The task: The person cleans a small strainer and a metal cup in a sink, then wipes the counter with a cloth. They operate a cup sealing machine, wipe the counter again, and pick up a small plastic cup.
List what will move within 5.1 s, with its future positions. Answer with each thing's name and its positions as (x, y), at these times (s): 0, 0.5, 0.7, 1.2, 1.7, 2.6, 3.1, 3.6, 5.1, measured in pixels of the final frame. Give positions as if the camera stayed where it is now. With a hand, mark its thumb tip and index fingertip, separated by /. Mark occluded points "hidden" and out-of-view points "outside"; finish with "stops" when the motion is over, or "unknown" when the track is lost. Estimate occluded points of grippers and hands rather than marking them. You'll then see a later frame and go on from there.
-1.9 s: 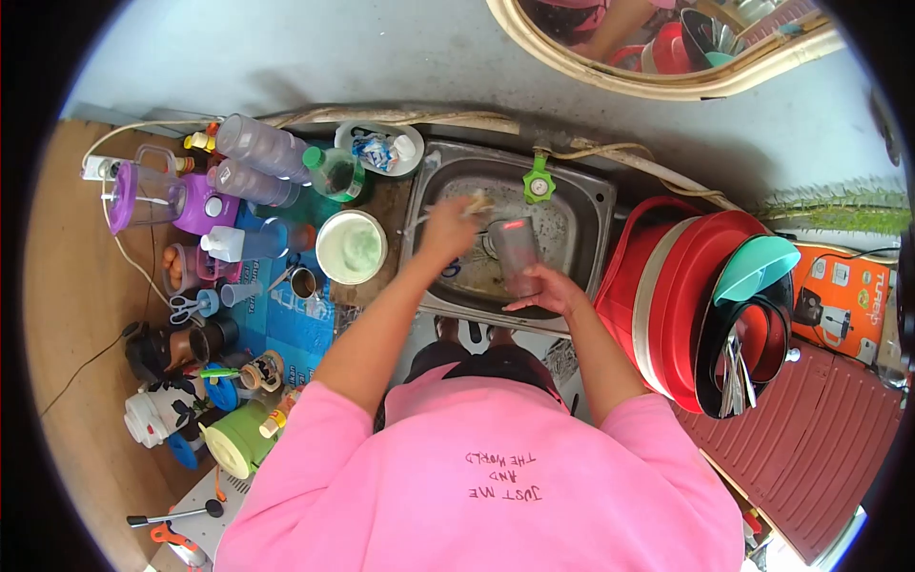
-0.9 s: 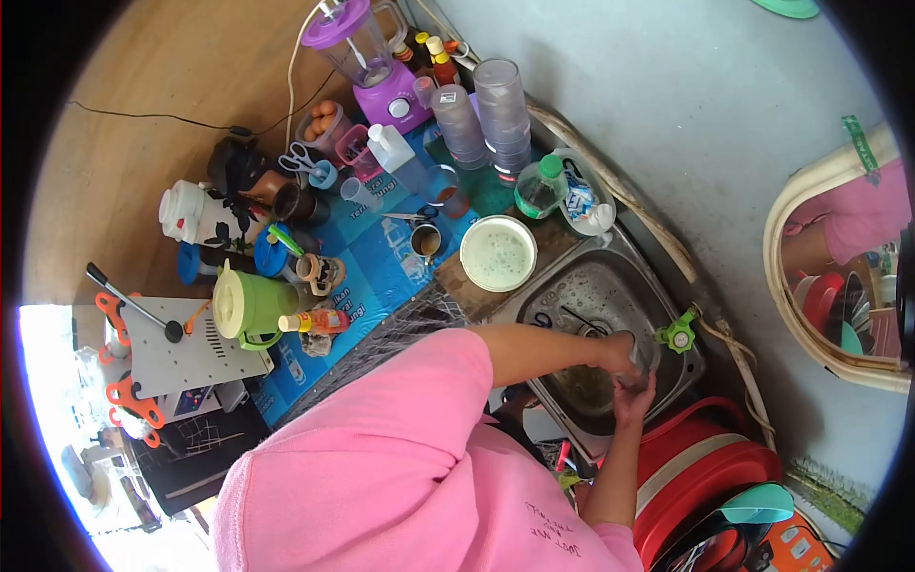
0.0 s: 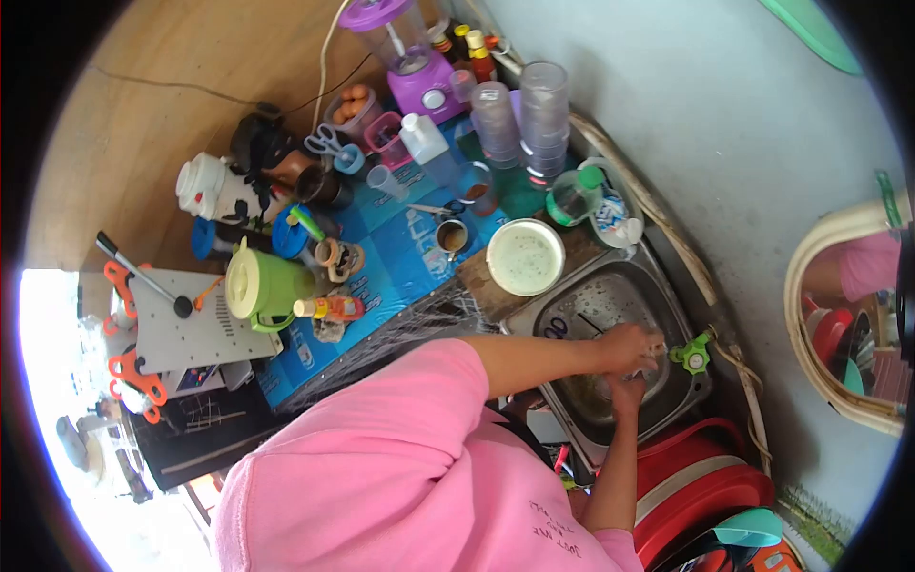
translucent plastic cup: (638, 366) (632, 370) (608, 382) (609, 370) (635, 358) (630, 368) hidden hidden (630, 380)
yellowish scrubbing sponge: (655, 347) (652, 347) (649, 351) (623, 333) (595, 328) (532, 262) stops
left hand: (654, 364)/(642, 350) (654, 359)/(633, 344) (656, 359)/(636, 342) (639, 337)/(622, 332) (618, 333)/(599, 339) (707, 362)/(697, 339) (710, 336)/(699, 355) (667, 357)/(651, 357) (653, 373)/(659, 354)
right hand: (607, 366)/(623, 351) (610, 359)/(632, 343) (619, 361)/(624, 348) (629, 356)/(615, 337) (636, 358)/(641, 338) (642, 342)/(665, 334) (655, 316)/(651, 308) (628, 354)/(655, 348) (642, 389)/(626, 376)

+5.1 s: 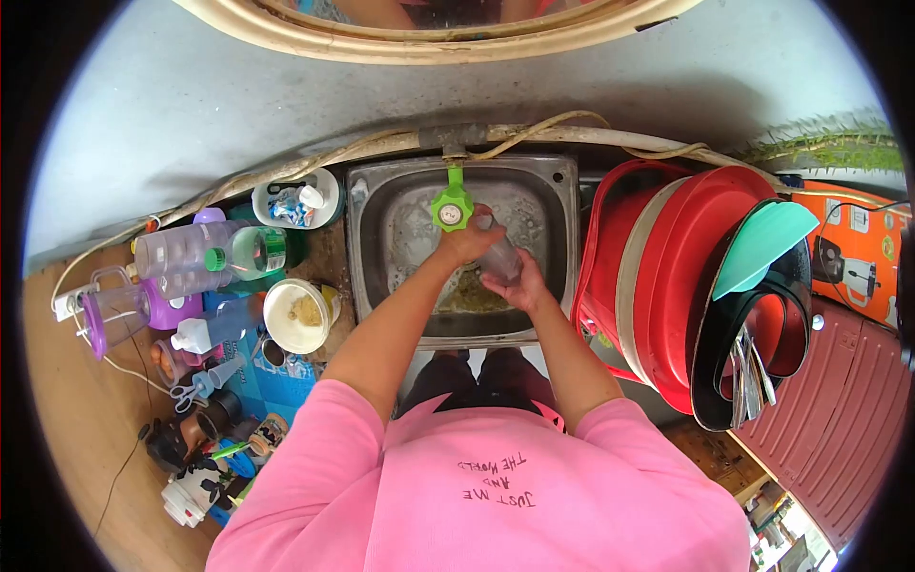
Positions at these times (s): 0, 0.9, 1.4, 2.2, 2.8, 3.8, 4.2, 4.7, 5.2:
translucent plastic cup: (495, 253) (488, 257) (474, 225) (470, 234) (460, 221) (462, 248) (476, 240) (495, 229) (465, 234)
left hand: (497, 229)/(483, 208) (492, 222)/(480, 225) (482, 224)/(473, 231) (508, 256)/(486, 246) (442, 261)/(437, 232) (460, 217)/(448, 226) (460, 247)/(453, 221) (479, 231)/(462, 212) (454, 192)/(431, 199)
right hand: (516, 242)/(497, 248) (503, 247)/(485, 250) (456, 248)/(475, 211) (470, 253)/(483, 225) (446, 232)/(461, 208) (458, 253)/(466, 236) (446, 234)/(447, 223) (503, 209)/(464, 209) (447, 253)/(472, 211)

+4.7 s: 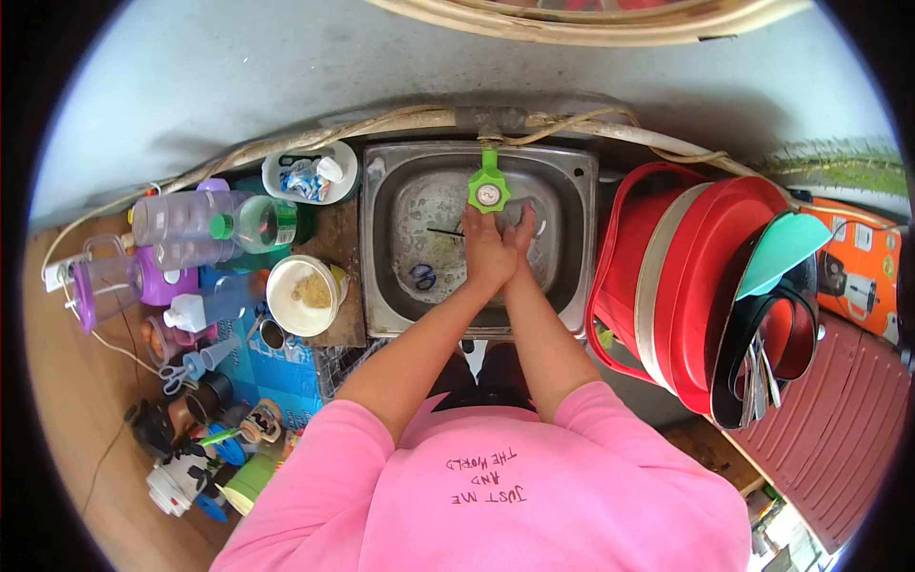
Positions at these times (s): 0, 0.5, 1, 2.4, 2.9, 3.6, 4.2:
translucent plastic cup: (515, 219) (482, 221) (494, 214) (493, 207) (473, 199) (469, 245) (501, 277)
left hand: (501, 218)/(484, 199) (499, 171)/(467, 178) (497, 166)/(482, 210) (501, 178)/(495, 214) (500, 170)/(497, 213) (458, 208)/(450, 202) (453, 226)/(461, 236)
right hand: (525, 199)/(485, 196) (466, 239)/(493, 198) (470, 230)/(501, 183) (468, 231)/(487, 186) (469, 224)/(494, 183) (483, 277)/(490, 241) (482, 259)/(476, 275)

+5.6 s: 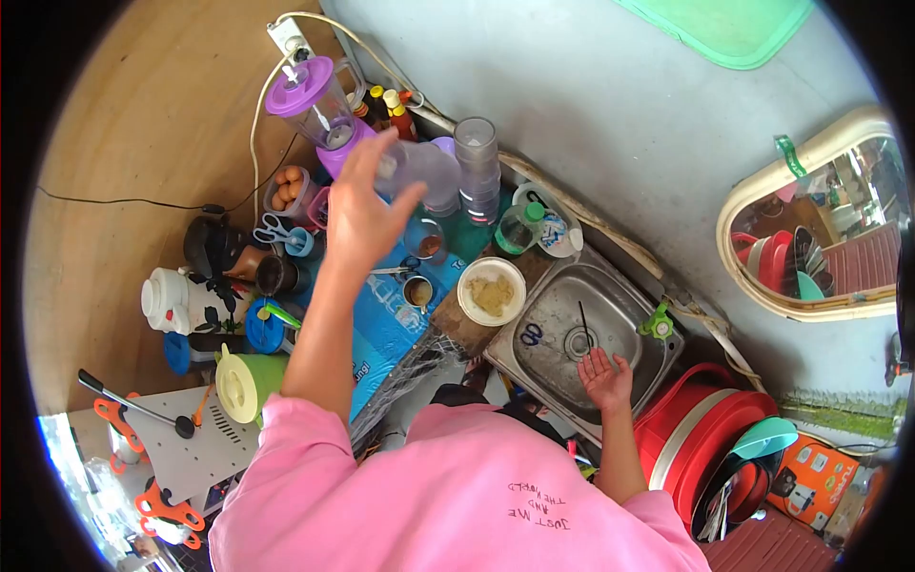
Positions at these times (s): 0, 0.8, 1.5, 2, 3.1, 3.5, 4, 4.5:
translucent plastic cup: (407, 169) (423, 158) stops
small metal cup: (417, 292) (418, 290) (572, 348) (593, 364) (606, 349) (617, 346) (611, 344) (609, 345)
left hand: (417, 184)/(396, 127) (424, 308)/(419, 310) (519, 304)/(520, 303) (490, 293)/(490, 289) (609, 347)/(606, 346) (623, 366)/(621, 355) (628, 375)/(611, 350) (621, 371)/(613, 353)
right hand: (615, 351)/(599, 345) (583, 357)/(572, 356) (560, 365)/(578, 337) (580, 372)/(592, 362) (589, 357)/(609, 339) (606, 357)/(617, 337) stops

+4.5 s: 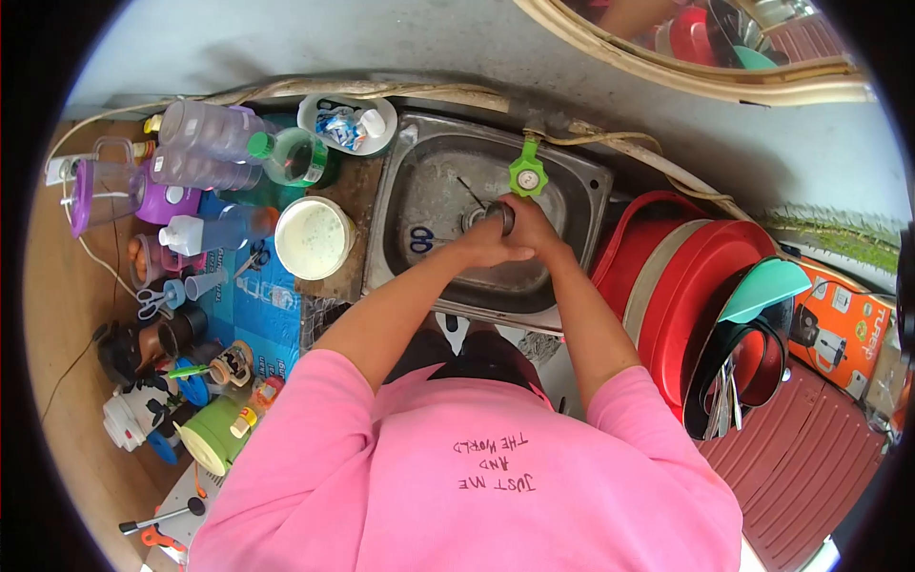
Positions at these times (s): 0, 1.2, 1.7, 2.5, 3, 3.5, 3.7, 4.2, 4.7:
yellowish scrubbing sponge: hidden (339, 221) (323, 233) stops
small metal cup: (499, 219) (505, 211) (511, 212) (519, 214) (518, 214) (522, 224) (513, 230) (516, 236) (511, 225)
left hand: (526, 246)/(512, 225) (348, 227)/(329, 209) (561, 185)/(527, 160) (526, 200)/(510, 209) (535, 227)/(508, 227) (518, 236)/(509, 222) (522, 222)/(515, 217) (515, 210)/(518, 217) (499, 193)/(507, 199)
right hand: (497, 236)/(497, 202) (484, 220)/(508, 188) (491, 205)/(516, 174) (507, 212)/(514, 196) (518, 201)/(502, 208) (521, 202)/(502, 209) (520, 212)/(501, 211) (523, 209)/(505, 205) (508, 197)/(487, 193)

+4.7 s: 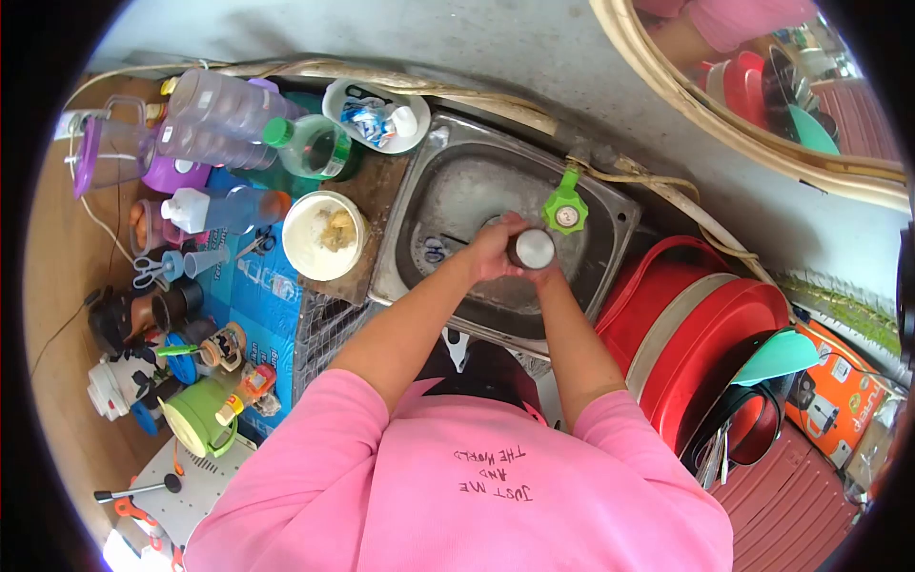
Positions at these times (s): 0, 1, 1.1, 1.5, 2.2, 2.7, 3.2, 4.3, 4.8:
small metal cup: (532, 249) (304, 321) (279, 312) (244, 298) stops
sauce bottle with yellow neck: (247, 392) (247, 392) (247, 392) (247, 392) (247, 392) (244, 403) (100, 264) (179, 168) (164, 187)
left hand: (526, 216)/(534, 222) (275, 292)/(286, 291) (265, 296)/(274, 300) (254, 292)/(249, 292) (249, 406)/(247, 413) (234, 406)/(234, 409) (100, 277)/(89, 260) (176, 160)/(171, 151) (231, 367)/(230, 362)
right hand: (532, 217)/(511, 209) (598, 177)/(573, 209) (585, 167)/(563, 199) (570, 198)/(537, 220) (543, 220)/(510, 223) (493, 251)/(494, 263) (484, 257)/(483, 266) (450, 292)/(444, 298) (419, 298)/(421, 300)

